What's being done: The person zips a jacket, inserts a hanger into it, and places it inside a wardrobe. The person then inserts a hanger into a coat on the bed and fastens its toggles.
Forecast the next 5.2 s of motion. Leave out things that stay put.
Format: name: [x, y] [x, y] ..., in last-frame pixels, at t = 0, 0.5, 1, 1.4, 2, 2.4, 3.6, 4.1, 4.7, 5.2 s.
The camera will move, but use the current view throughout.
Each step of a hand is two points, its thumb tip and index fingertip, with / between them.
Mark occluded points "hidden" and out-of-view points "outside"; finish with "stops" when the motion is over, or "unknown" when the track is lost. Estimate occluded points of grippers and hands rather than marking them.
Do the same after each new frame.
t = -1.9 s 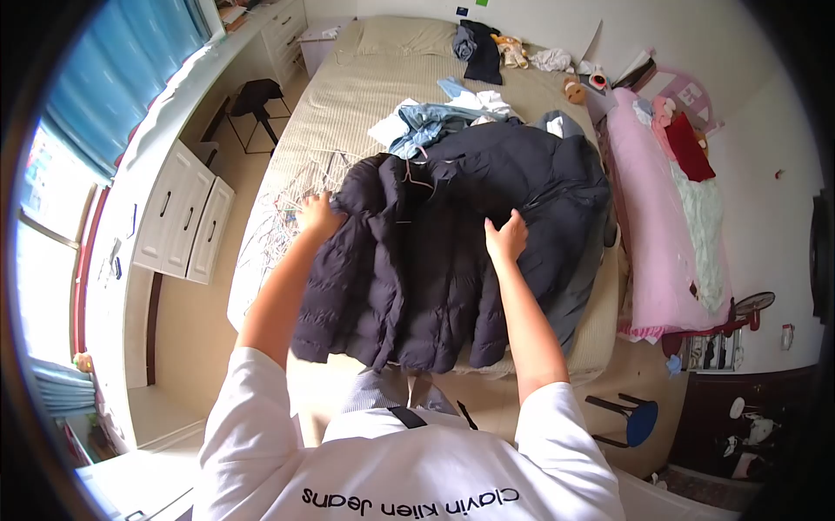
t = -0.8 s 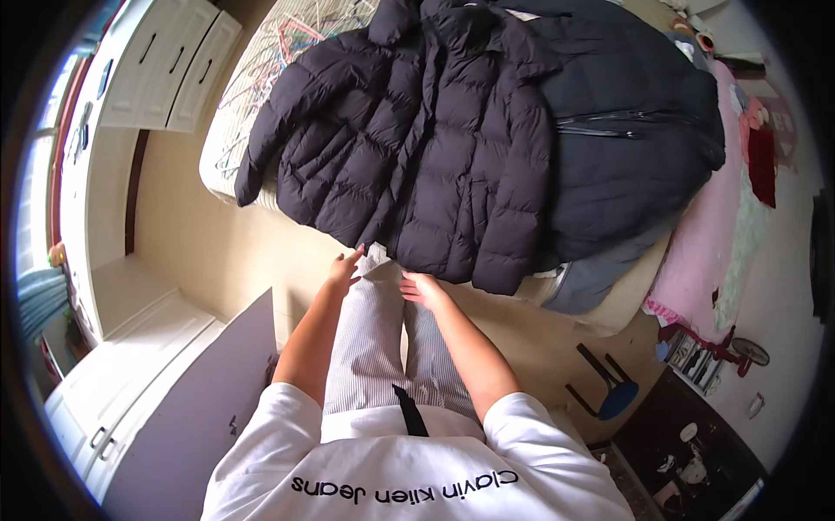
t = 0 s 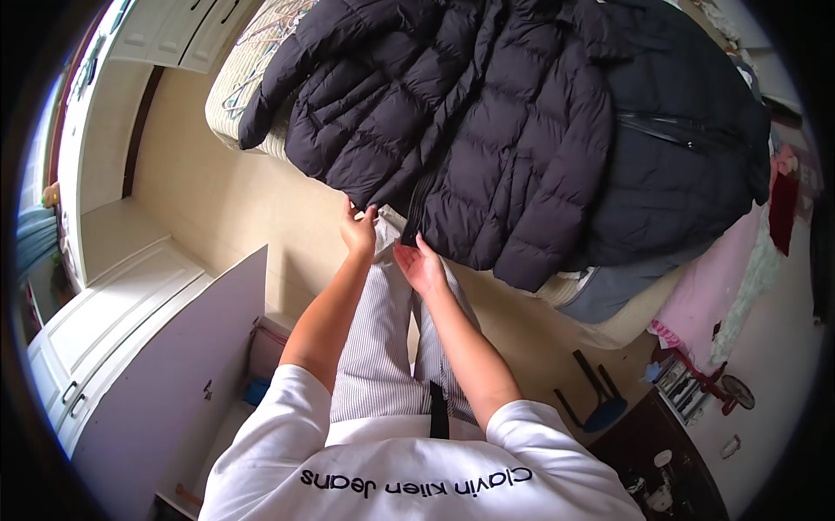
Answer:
dark purple puffer jacket: [446, 115] [449, 118] [443, 114] [455, 95] [460, 83] stops
left hand: [373, 206]/[347, 197] [386, 225]/[365, 199] [371, 205]/[370, 209] [369, 213]/[361, 213] [376, 205]/[356, 202] [376, 192]/[358, 190] [377, 187]/[363, 180] [382, 209]/[369, 205] [367, 203]/[362, 205] [353, 203]/[343, 207]
right hand: [420, 235]/[406, 240] [419, 233]/[404, 234] [404, 235]/[396, 234] [398, 247]/[400, 249] [390, 240]/[387, 256] [383, 240]/[381, 261] [381, 219]/[375, 256] [392, 222]/[380, 254] [441, 239]/[406, 247] [367, 205]/[372, 237]

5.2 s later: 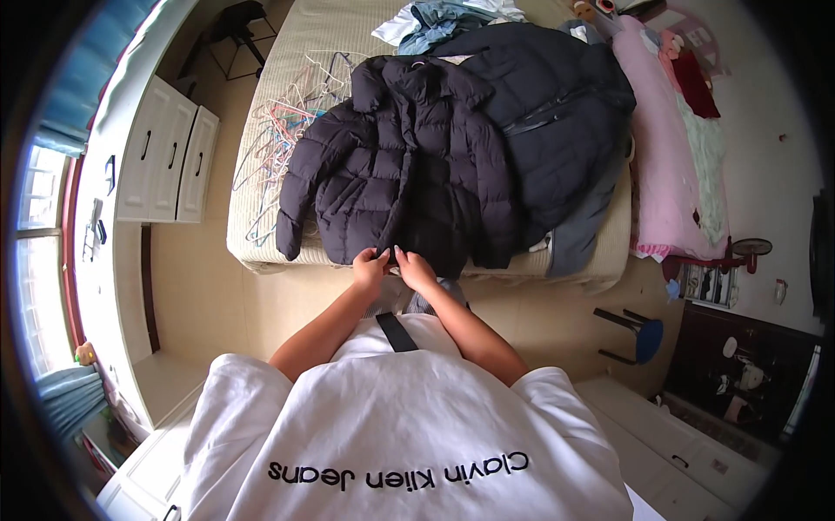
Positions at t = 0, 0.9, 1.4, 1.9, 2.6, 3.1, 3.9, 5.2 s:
dark purple puffer jacket: [407, 167] [396, 168] [402, 162] [399, 169] [398, 160] [409, 146] [420, 123] [415, 125]
pale pink hanger: hidden hidden hidden [416, 79] [421, 80] [424, 81] [436, 95] hidden
left hand: [388, 249]/[384, 253] [367, 288]/[361, 285] [397, 225]/[373, 209] [412, 231]/[395, 238] [416, 213]/[388, 199] [423, 188]/[402, 198] [414, 97]/[404, 112] [437, 162]/[412, 176]
right hand: [394, 248]/[403, 266] [413, 153]/[415, 157] [406, 177]/[406, 186] [413, 188]/[413, 195] [418, 153]/[417, 163] [420, 148]/[422, 155] [429, 118]/[436, 129] [444, 99]/[445, 108]

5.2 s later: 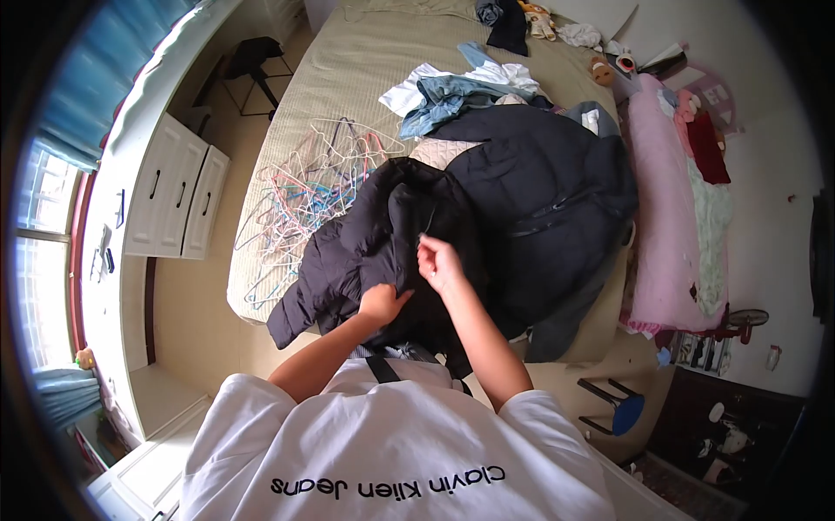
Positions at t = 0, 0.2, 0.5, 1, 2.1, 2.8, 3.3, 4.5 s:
dark purple puffer jacket: [394, 258] [394, 258] [395, 257] [404, 268] [394, 271] [388, 275] [375, 308] [411, 427]
pale pink hanger: hidden hidden [425, 213] [424, 240] hidden [427, 228] [417, 277] [438, 481]
left hand: [412, 295]/[390, 302] [414, 301]/[391, 312] [388, 302]/[375, 302] [397, 253]/[392, 234] [381, 262]/[392, 245] [362, 227]/[366, 200] unknown
right hand: [424, 234]/[424, 246] [431, 209]/[431, 223] [415, 247]/[416, 266] [399, 296]/[406, 314] [418, 259]/[424, 258] [436, 203]/[441, 229] [435, 259]/[440, 284] [457, 483]/[451, 490]

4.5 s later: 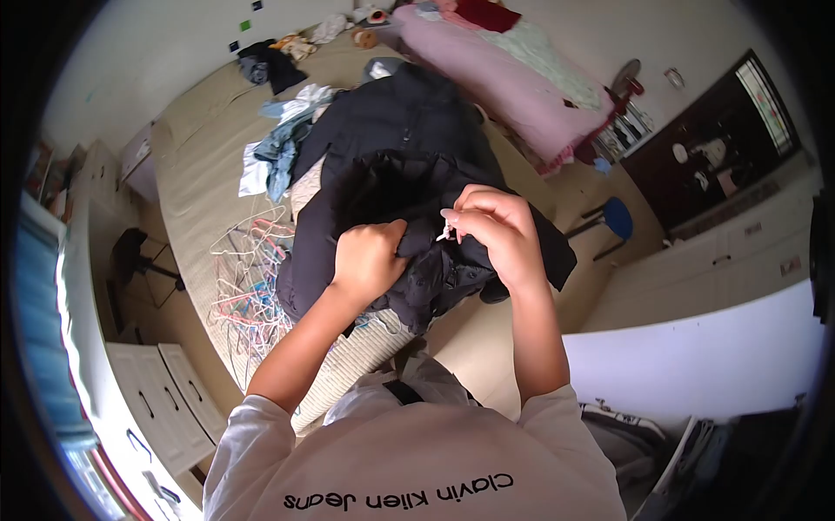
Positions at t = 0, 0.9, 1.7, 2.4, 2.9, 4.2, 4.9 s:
dark purple puffer jacket: [411, 247] [573, 318] [638, 353] [650, 369] [617, 386] [591, 482] [601, 472]
pale pink hanger: [446, 232] [594, 283] [655, 322] [663, 329] [629, 356] [618, 477] [597, 491]
left hand: [398, 250]/[394, 239] [566, 288]/[571, 276] [635, 348]/[650, 309] [632, 333]/[639, 326] [624, 368]/[623, 362] [599, 482]/[598, 480] [594, 485]/[592, 483]
right hand: [451, 214]/[464, 233] [611, 330]/[620, 332] [660, 365]/[667, 365] [666, 406]/[680, 399] [576, 405]/[587, 416] outside [575, 461]/[567, 464]

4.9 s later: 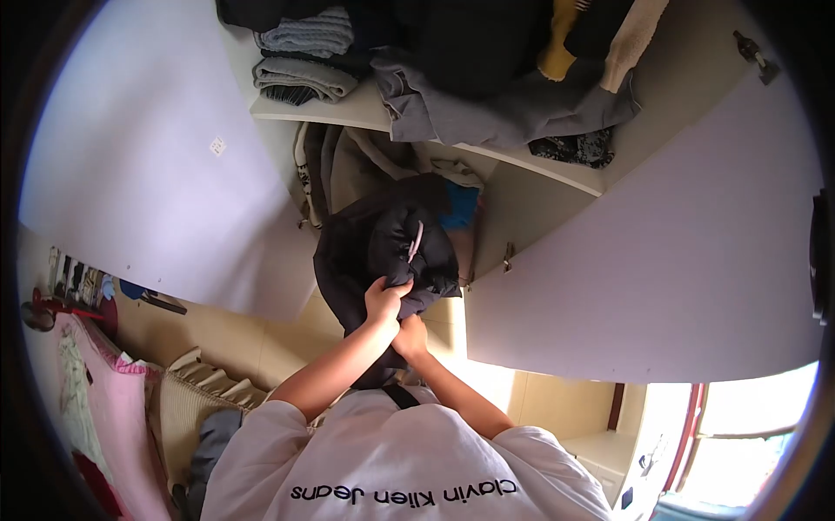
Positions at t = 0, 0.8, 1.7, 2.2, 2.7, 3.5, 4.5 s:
dark purple puffer jacket: [385, 260] [406, 290] [410, 279] [441, 235] [439, 213] [412, 162] [415, 169]
pale pink hanger: [415, 244] [458, 242] [457, 231] [471, 171] [463, 156] [381, 98] hidden
left hand: [410, 279]/[406, 277] [131, 355]/[109, 249] [372, 312]/[361, 247] [412, 287]/[403, 236] [426, 255]/[411, 212] [402, 177]/[377, 156] [389, 174]/[372, 149]
right hand: [385, 321]/[394, 315] [391, 308]/[397, 291] [398, 296]/[407, 278] [425, 236]/[430, 230] [432, 209]/[438, 213] [389, 141]/[396, 144] [395, 130]/[402, 131]

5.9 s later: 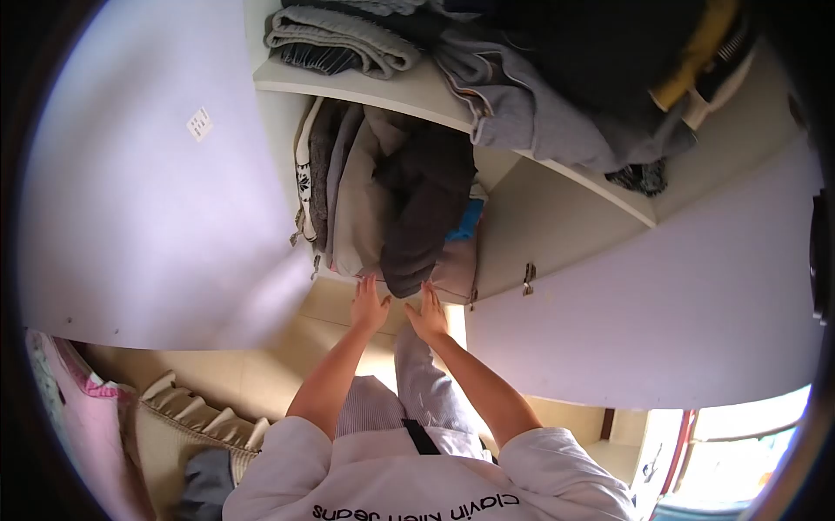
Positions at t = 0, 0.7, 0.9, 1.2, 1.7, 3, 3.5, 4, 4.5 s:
left hand: [387, 294]/[371, 271] [380, 328]/[354, 297] [361, 331]/[324, 308] [349, 372]/[306, 366] [368, 513]/outside outside outside outside outside
right hand: [406, 303]/[426, 279] [389, 321]/[399, 284] [372, 321]/[374, 283] [361, 347]/[346, 309] [377, 472]/[353, 470] outside outside outside outside

